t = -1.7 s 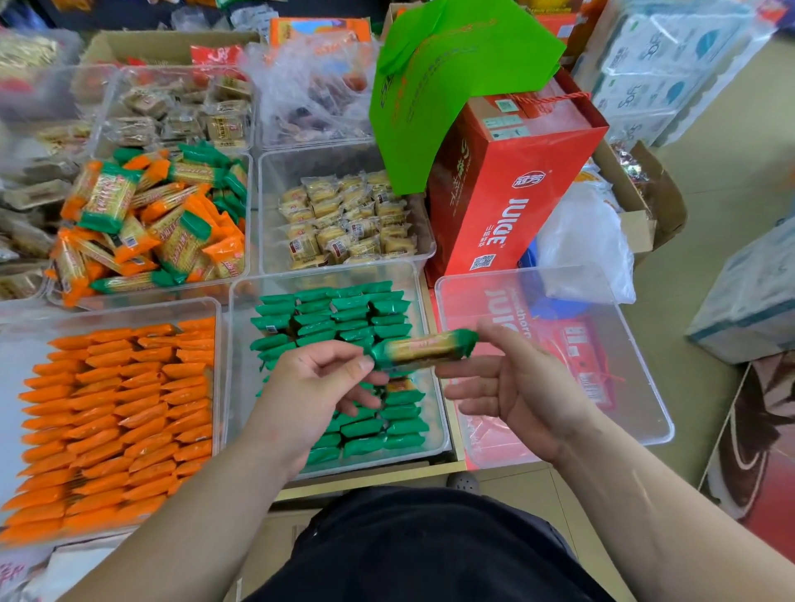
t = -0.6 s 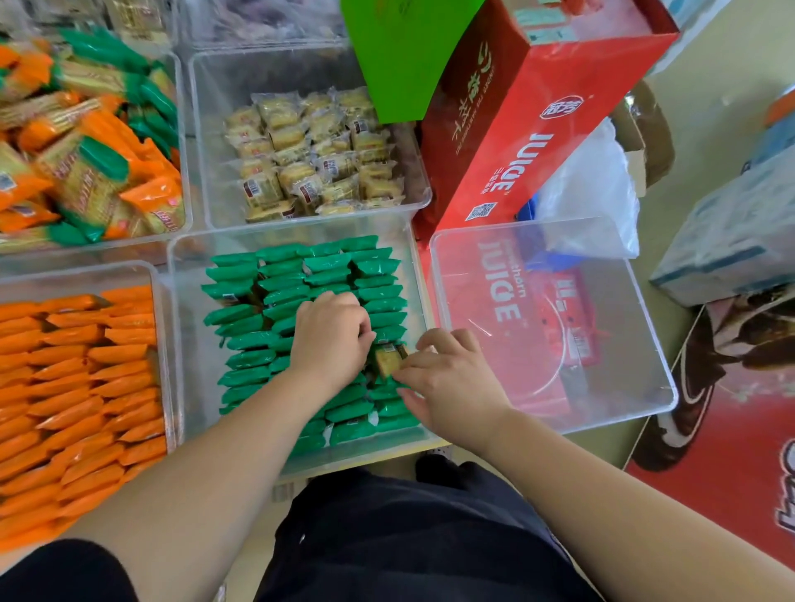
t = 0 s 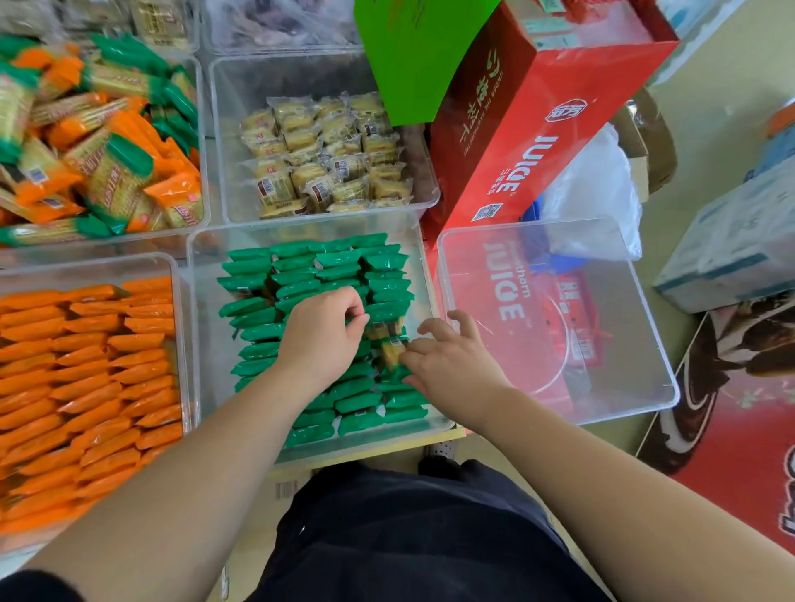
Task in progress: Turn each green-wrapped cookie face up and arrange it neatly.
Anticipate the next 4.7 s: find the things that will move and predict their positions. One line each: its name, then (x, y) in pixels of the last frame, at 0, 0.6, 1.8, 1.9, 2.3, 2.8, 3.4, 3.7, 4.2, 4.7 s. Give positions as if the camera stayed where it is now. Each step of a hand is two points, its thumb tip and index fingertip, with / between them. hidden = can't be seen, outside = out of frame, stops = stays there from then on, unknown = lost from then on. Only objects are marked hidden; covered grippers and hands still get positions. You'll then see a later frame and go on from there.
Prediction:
green-wrapped cracker packet: (383, 315) (319, 341) (457, 343) (467, 345) (450, 328) (422, 327) (432, 316) (394, 338) (393, 332) hidden
green-wrapped cracker packet: hidden hidden hidden hidden hidden hidden hidden hidden (393, 308) (339, 290)
left hand: (364, 313)/(358, 318) (288, 343)/(285, 355) (397, 378)/(401, 367) (421, 380)/(431, 371) (364, 354)/(402, 316) (357, 326)/(370, 320) (367, 314)/(367, 299) (381, 323)/(378, 308) (377, 315)/(373, 318) (308, 290)/(307, 292)
right hand: (408, 381)/(416, 371) (403, 357)/(404, 352) (509, 339)/(511, 347) (504, 343)/(511, 350) (513, 344)/(486, 311) (484, 319)/(465, 327) (459, 312)/(454, 285) (433, 353)/(415, 348) (430, 354)/(410, 354) (397, 360)/(384, 319)

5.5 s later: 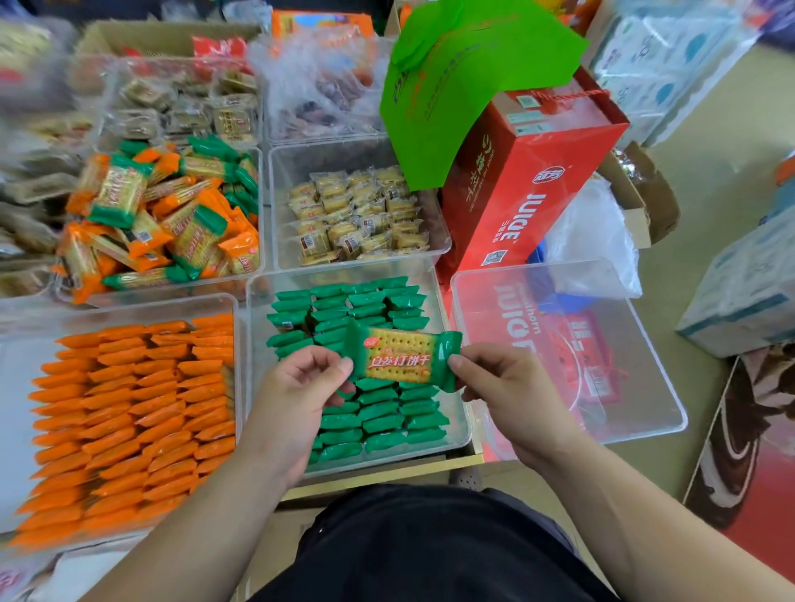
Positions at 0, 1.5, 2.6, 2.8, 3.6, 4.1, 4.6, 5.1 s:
green-wrapped cracker packet: (401, 355) (415, 358) (422, 345) (415, 345) hidden hidden hidden hidden
green-wrapped cracker packet: hidden hidden hidden (403, 318) (366, 345) (405, 356) (403, 351) (399, 351)
left hand: (343, 365)/(346, 369) (355, 367)/(368, 354) (399, 336)/(389, 328) (396, 321)/(383, 309) (335, 352)/(333, 345) (360, 382)/(357, 355) (350, 370)/(361, 358) (342, 376)/(345, 337)
right hand: (453, 360)/(442, 372) (471, 347)/(446, 347) (453, 362)/(431, 348) (447, 363)/(428, 358) (411, 359)/(405, 335) (440, 364)/(435, 364) (449, 349)/(455, 360) (452, 347)/(454, 326)

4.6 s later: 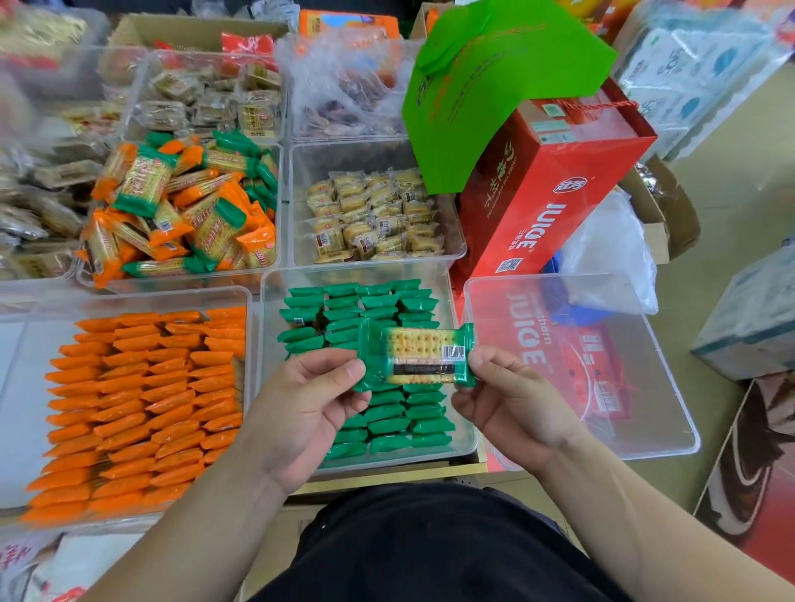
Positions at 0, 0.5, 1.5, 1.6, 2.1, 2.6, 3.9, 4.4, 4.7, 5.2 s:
green-wrapped cracker packet: (416, 355) (411, 355) (416, 352) (423, 351) (453, 332) (427, 341) hidden hidden hidden hidden
green-wrapped cracker packet: hidden hidden hidden hidden hidden hidden (385, 335) (424, 355) (418, 364) (414, 351)
left hand: (362, 371)/(373, 360) (353, 377)/(358, 338) (355, 351)/(366, 346) (364, 345)/(380, 349) (395, 330)/(401, 320) (415, 328)/(409, 326) (355, 343)/(344, 310) (387, 366)/(381, 353) (385, 359)/(382, 355) (366, 355)/(365, 344)
right hand: (463, 357)/(468, 368) (465, 354)/(468, 333) (468, 353)/(455, 354) (476, 343)/(457, 345) (475, 334)/(475, 320) (447, 358)/(436, 344) (429, 354)/(419, 334) (469, 352)/(458, 349) (461, 370)/(453, 370) (474, 352)/(467, 357)

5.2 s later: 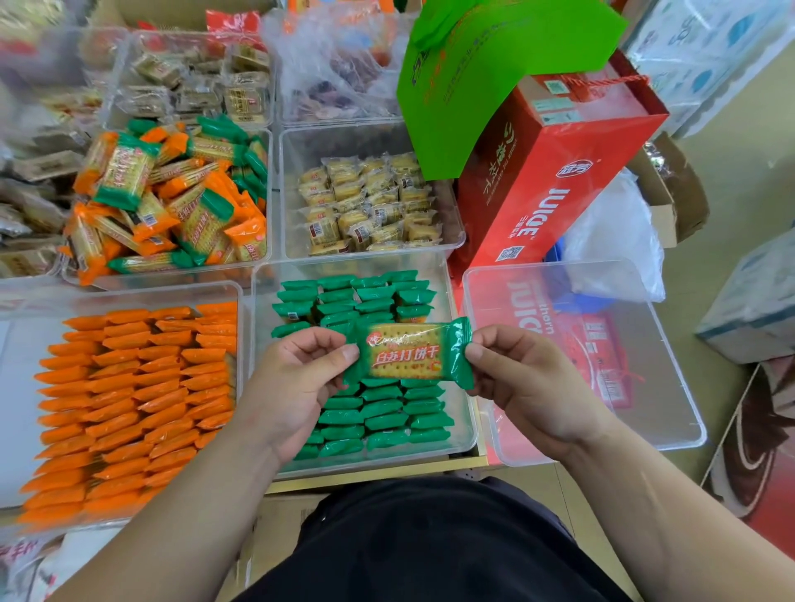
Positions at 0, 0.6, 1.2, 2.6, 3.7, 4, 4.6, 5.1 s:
green-wrapped cracker packet: (407, 351) (422, 344) (420, 340) (423, 325) hidden hidden hidden hidden
green-wrapped cracker packet: hidden hidden hidden hidden (351, 321) (361, 319) (413, 354) (423, 366)
left hand: (357, 356)/(356, 344) (360, 346)/(371, 348) (355, 343)/(363, 338) (409, 310)/(401, 307) (334, 329)/(332, 327) (340, 326)/(337, 327) (357, 363)/(367, 351) (371, 377)/(369, 341)
right hand: (470, 351)/(463, 357) (471, 349)/(471, 362) (479, 333)/(460, 342) (449, 331)/(433, 318) (433, 332)/(423, 335) (420, 324)/(411, 309) (468, 354)/(472, 353) (473, 360)/(480, 337)

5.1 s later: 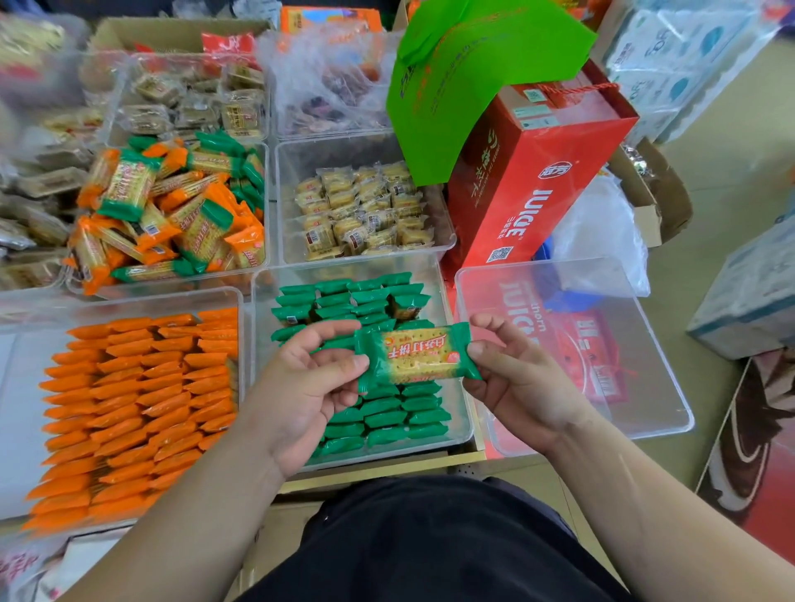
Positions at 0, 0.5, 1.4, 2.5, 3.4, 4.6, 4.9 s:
green-wrapped cracker packet: (417, 355) (408, 349) (442, 307) (404, 302) hidden hidden hidden
green-wrapped cracker packet: hidden hidden hidden (370, 270) (378, 325) (400, 360) (402, 350)
left hand: (368, 366)/(366, 333) (352, 344)/(361, 361) (376, 311)/(385, 297) (362, 274)/(358, 266) (346, 337)/(336, 323) (347, 369)/(342, 343) (344, 364)/(350, 346)
right hand: (464, 348)/(471, 327) (460, 343)/(470, 362) (462, 305)/(477, 286) (437, 333)/(418, 321) (423, 324)/(422, 345) (453, 362)/(457, 342) (452, 356)/(435, 347)

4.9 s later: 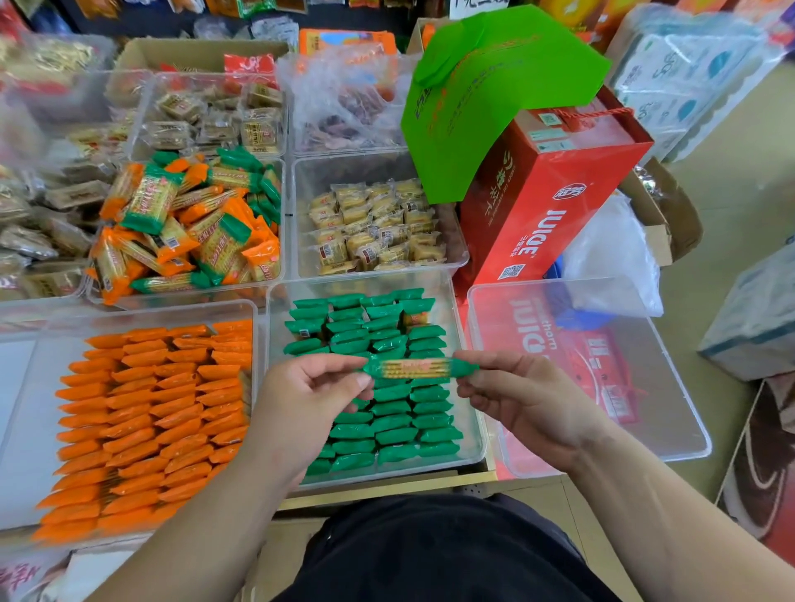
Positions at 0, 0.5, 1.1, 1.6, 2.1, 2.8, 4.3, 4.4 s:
green-wrapped cracker packet: (419, 369) (414, 369) (444, 297) (422, 320) (422, 317) hidden hidden hidden
green-wrapped cracker packet: hidden hidden hidden (416, 303) (415, 292) (373, 313) (412, 379) (421, 370)
left hand: (360, 381)/(367, 363) (365, 362)/(366, 359) (392, 299)/(395, 287) (411, 305)/(408, 291) (406, 293)/(404, 293) (348, 322)/(344, 317) (352, 382)/(357, 362) (354, 390)/(369, 364)
right hand: (468, 376)/(452, 366) (464, 348)/(459, 365) (468, 304)/(466, 283) (448, 333)/(428, 316) (452, 331)/(436, 325) (424, 340)/(423, 302) (457, 365)/(468, 348) (467, 364)/(455, 353)

